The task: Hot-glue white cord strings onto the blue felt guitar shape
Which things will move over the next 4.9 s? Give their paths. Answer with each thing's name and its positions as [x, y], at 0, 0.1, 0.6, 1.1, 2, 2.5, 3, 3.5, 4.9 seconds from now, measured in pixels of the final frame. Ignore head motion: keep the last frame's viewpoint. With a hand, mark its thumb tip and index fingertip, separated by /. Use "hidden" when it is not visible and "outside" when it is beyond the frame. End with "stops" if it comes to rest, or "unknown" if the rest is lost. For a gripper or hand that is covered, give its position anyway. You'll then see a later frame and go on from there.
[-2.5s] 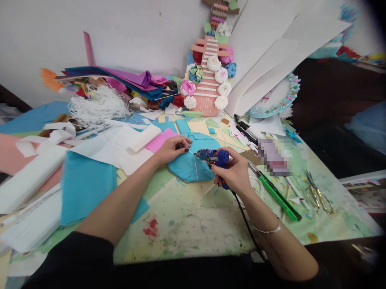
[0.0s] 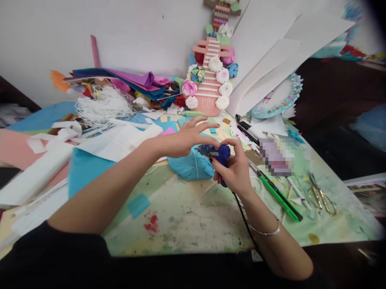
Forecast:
blue hot glue gun: [221, 155] [219, 154] [217, 152] [217, 152] [225, 152] [235, 151] [238, 152] stops
left hand: [193, 144]/[216, 149] [191, 143]/[217, 148] [194, 142]/[216, 146] [194, 142]/[216, 147] [205, 134]/[217, 128] [189, 147]/[191, 143] [193, 146]/[189, 146] [194, 146]/[190, 146] [193, 142]/[190, 140]
right hand: [212, 161]/[220, 148] [213, 160]/[220, 147] [210, 158]/[219, 147] [211, 159]/[220, 147] [217, 158]/[228, 148] [228, 154]/[243, 148] [232, 153]/[245, 149] stops

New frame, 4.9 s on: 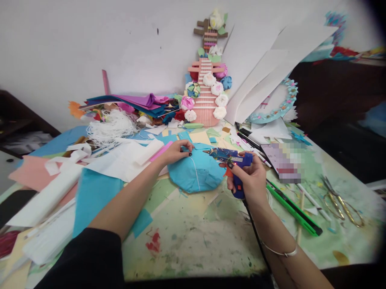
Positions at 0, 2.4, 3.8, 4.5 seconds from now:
blue hot glue gun: [237, 162] hidden outside outside
blue felt guitar shape: [195, 169] [201, 167] [191, 162] [191, 176]
white cord string: [195, 170] [197, 173] [201, 145] [197, 164]
left hand: [193, 154]/[190, 152] [189, 187]/[198, 173] [139, 146]/[172, 146] [173, 170]/[171, 150]

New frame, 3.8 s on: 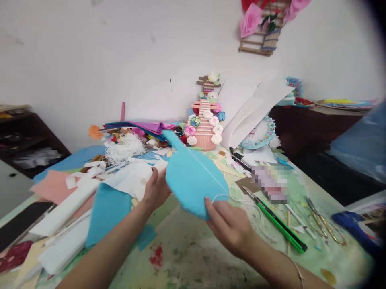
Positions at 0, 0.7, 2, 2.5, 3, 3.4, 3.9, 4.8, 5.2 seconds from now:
blue felt guitar shape: [194, 178] [193, 192] [188, 184] [204, 207] [220, 215] [220, 221] stops
white cord string: [202, 165] [198, 181] [189, 172] [207, 191] [216, 199] [215, 202] stops
white cord string: [256, 221] hidden [222, 217] [215, 212] [208, 207] [204, 204] [189, 203] [191, 208] [189, 211]
left hand: [155, 165]/[178, 165] [179, 186]/[176, 169] [171, 181]/[171, 169] [189, 196]/[185, 182] [200, 209]/[204, 206] [188, 199]/[184, 201] [186, 196]/[182, 206] [191, 205]/[202, 210] [192, 204]/[201, 213]
right hand: [213, 211]/[204, 203] [233, 205]/[238, 190] [219, 226]/[212, 226] unknown

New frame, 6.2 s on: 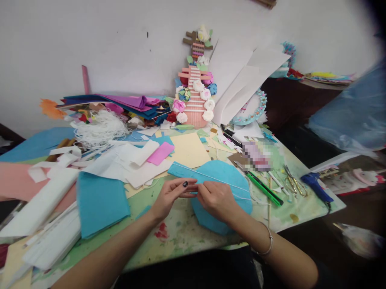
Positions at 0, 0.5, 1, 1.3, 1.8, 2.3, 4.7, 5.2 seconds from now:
blue felt guitar shape: [219, 193] [219, 193] [219, 193] [219, 193] [219, 193] [219, 193] [200, 233] [203, 227]
white cord string: [214, 179] [214, 179] [214, 179] [214, 179] [214, 179] [214, 179] [211, 214] [210, 208]
white cord string: [195, 188] [197, 191] [198, 176] [199, 176] [200, 177] [210, 180] [206, 216] [206, 211]
left hand: [189, 182]/[196, 182] [197, 192]/[199, 192] [173, 164]/[168, 168] [173, 166]/[171, 168] [177, 168]/[171, 169] [176, 169]/[169, 169] [198, 155]/[201, 154] [200, 154]/[201, 156]
right hand: [202, 188]/[204, 197] [200, 188]/[197, 191] [215, 183]/[210, 186] [221, 183]/[217, 185] [223, 185]/[220, 187] [248, 193]/[245, 195] [215, 270]/[209, 286] unknown

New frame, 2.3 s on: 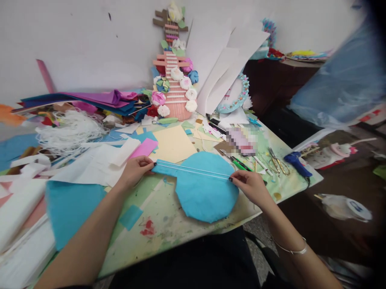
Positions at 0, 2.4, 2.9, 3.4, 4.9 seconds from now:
blue felt guitar shape: [204, 185] [184, 224] [183, 219] [179, 205] [172, 229]
white cord string: [198, 169] [195, 205] [192, 200] [187, 186] [184, 212]
white cord string: [195, 172] [190, 207] [188, 203] [185, 189] [179, 216]
left hand: [158, 165]/[152, 165] [175, 148]/[180, 146] [178, 147]/[181, 148] [178, 144]/[182, 144] [173, 151]/[179, 150]
right hand: [232, 179]/[230, 181] [204, 255]/[201, 270] unknown

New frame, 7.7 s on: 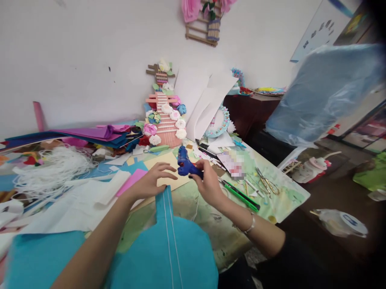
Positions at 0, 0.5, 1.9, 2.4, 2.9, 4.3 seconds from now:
blue hot glue gun: [186, 165] [173, 167] [177, 170] [178, 177] stops
left hand: [168, 186]/[177, 181] [184, 172]/[183, 174] [189, 177]/[189, 176] [190, 179]/[188, 181] [193, 183]/[190, 184] [193, 185]/[187, 185]
right hand: [194, 173]/[197, 166] [188, 182]/[181, 173] [238, 153]/[240, 150] unknown

